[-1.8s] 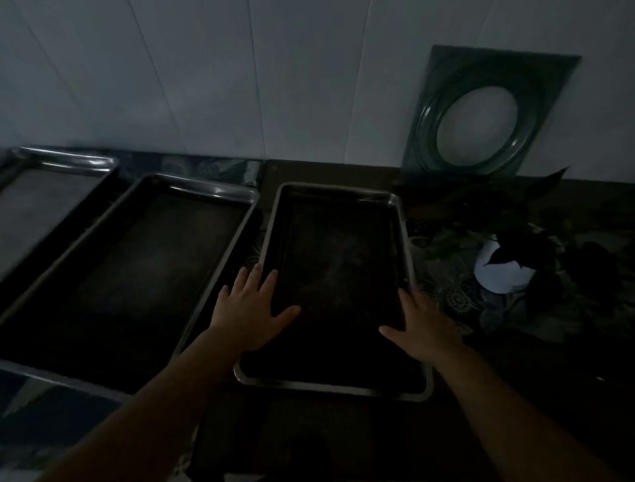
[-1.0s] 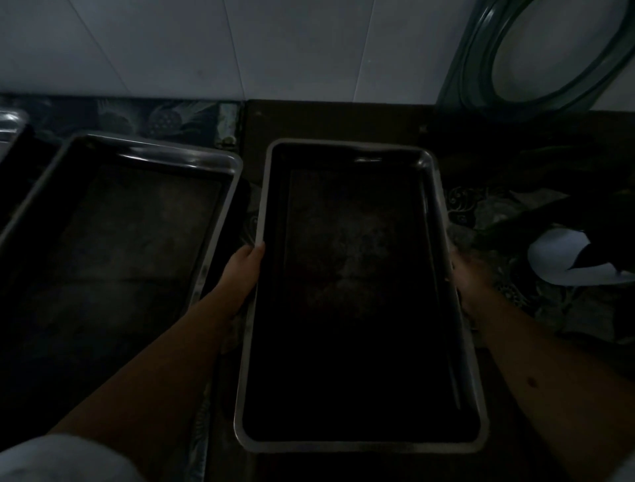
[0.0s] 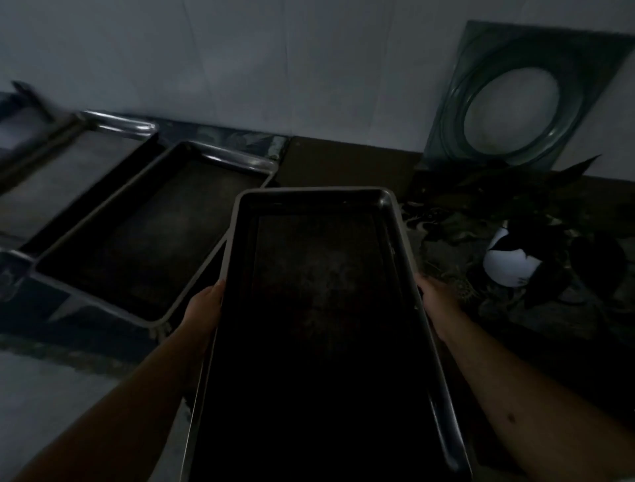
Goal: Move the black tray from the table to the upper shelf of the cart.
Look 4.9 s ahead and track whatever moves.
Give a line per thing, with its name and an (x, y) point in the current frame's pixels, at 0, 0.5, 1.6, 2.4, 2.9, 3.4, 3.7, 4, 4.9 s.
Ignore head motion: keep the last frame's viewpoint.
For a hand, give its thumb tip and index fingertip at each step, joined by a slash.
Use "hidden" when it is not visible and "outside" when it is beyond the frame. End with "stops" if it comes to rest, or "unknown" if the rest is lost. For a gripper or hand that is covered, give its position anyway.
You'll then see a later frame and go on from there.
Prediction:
black metal tray: (319, 313) (192, 421) outside outside outside outside outside outside outside
left hand: (226, 280)/(236, 295) outside outside outside outside outside outside outside outside
right hand: (414, 273)/(406, 279) (272, 302)/(278, 309) outside outside outside outside outside outside outside

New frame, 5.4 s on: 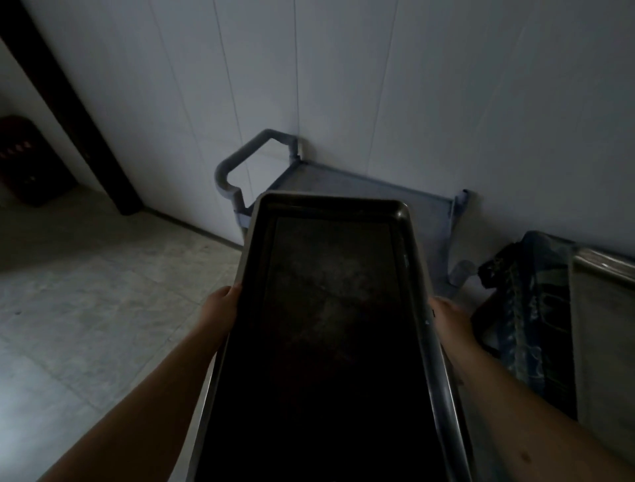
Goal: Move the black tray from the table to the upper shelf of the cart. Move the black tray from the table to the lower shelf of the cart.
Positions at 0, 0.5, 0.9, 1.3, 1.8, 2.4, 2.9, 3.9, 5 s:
black metal tray: (330, 318) (324, 237) (320, 217) (328, 215) (326, 214) (316, 205) (338, 201) (351, 193) hidden
left hand: (244, 281)/(252, 300) (256, 213)/(262, 225) (256, 207)/(263, 219) (270, 215)/(278, 223) (274, 218)/(280, 224) (291, 241)/(295, 243) (336, 241)/(339, 243) (317, 232)/(314, 224) outside
right hand: (428, 298)/(423, 306) (399, 218)/(395, 227) (375, 192)/(375, 199) (367, 185)/(368, 190) (375, 191)/(384, 191) (379, 267)/(372, 274) (424, 253)/(425, 263) (360, 242)/(370, 245) outside

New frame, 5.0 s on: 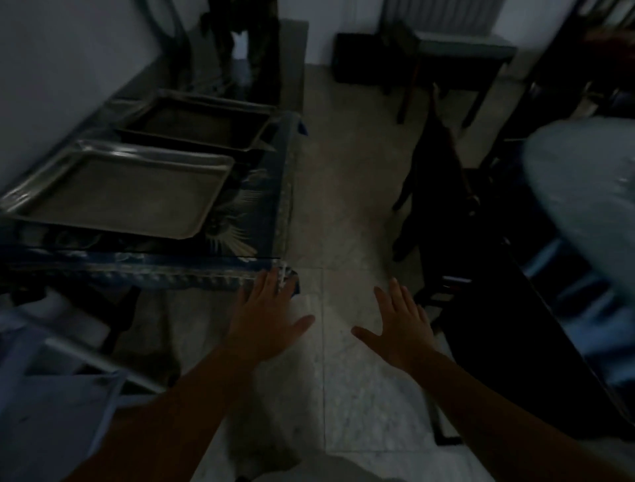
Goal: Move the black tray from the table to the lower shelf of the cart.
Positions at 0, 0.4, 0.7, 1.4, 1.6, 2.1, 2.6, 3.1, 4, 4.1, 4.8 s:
black metal tray: (196, 123) (196, 123) (196, 123) (196, 123) (196, 123) (196, 123) (207, 126) (232, 129) (238, 156) (239, 156) (261, 153)
left hand: (312, 314)/(293, 271) (365, 286)/(340, 250) (358, 235)/(338, 206) (353, 136)/(335, 128) (347, 119)/(326, 114) (281, 108)/(259, 110) (259, 136)/(256, 147) (293, 134)/(291, 145) (212, 142)/(219, 154) (211, 143)/(222, 153) (264, 130)/(260, 138)
right hand: (352, 326)/(379, 284) (390, 304)/(411, 268) (377, 246)/(395, 220) (366, 158)/(374, 141) (360, 136)/(364, 119) (298, 114)/(291, 102) (267, 119)/(268, 124) (294, 119)/(292, 124) (233, 99)/(236, 107) (234, 101)/(235, 108) (245, 86)/(249, 91)

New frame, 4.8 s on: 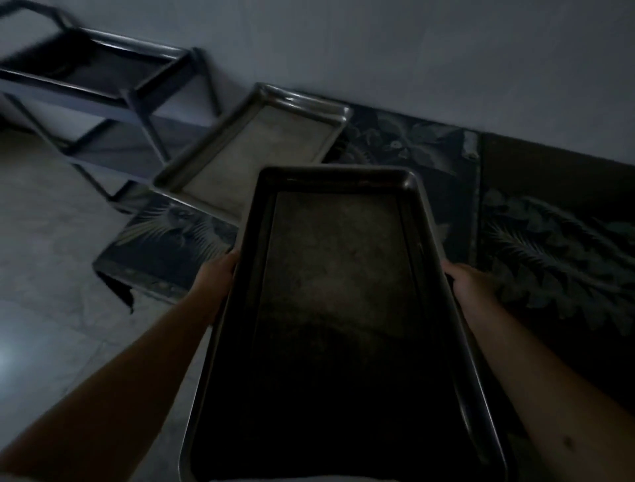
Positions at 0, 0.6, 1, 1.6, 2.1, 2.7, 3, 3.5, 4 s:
black metal tray: (339, 303) (71, 393) outside outside outside outside outside outside outside
left hand: (243, 259)/(249, 258) outside outside outside outside outside outside outside outside
right hand: (438, 261)/(432, 271) (105, 270)/(117, 274) outside/(1, 309) outside outside outside outside outside outside

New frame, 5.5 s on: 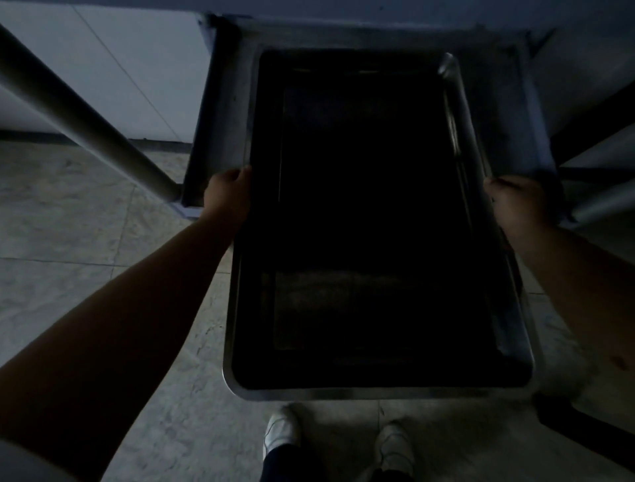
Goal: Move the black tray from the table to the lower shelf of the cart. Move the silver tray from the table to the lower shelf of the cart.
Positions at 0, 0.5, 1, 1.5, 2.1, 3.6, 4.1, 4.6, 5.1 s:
black metal tray: (367, 214) (365, 207) (360, 198) (345, 169) (345, 151) (357, 103) (362, 141) stops
left hand: (248, 167)/(255, 191) (243, 243)/(251, 260) (255, 240)/(266, 240) (310, 272)/(324, 265) (365, 256)/(371, 247) (379, 190)/(356, 182) (419, 260)/(344, 144) unknown
right hand: (483, 180)/(484, 197) (554, 298)/(552, 312) (508, 318)/(506, 322) (537, 211)/(540, 221) (506, 245)/(494, 248) (456, 195)/(456, 190) (462, 270)/(501, 178) unknown

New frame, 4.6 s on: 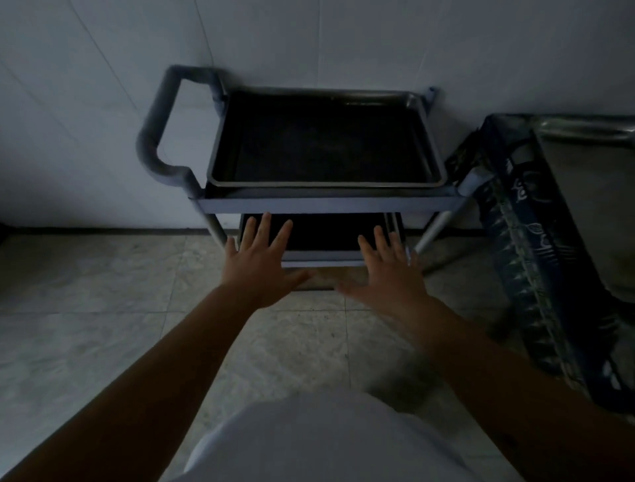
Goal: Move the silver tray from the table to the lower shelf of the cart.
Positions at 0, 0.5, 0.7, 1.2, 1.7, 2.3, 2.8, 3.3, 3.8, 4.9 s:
silver metal tray: (595, 199) (595, 199) (595, 199) (595, 199) (595, 199) (595, 199) (595, 199) (607, 210) outside (612, 319)
left hand: (314, 267)/(286, 217) (507, 329)/(501, 259) outside outside outside outside outside outside outside outside
right hand: (334, 285)/(361, 234) (497, 351)/(564, 323) outside outside outside outside outside outside outside outside

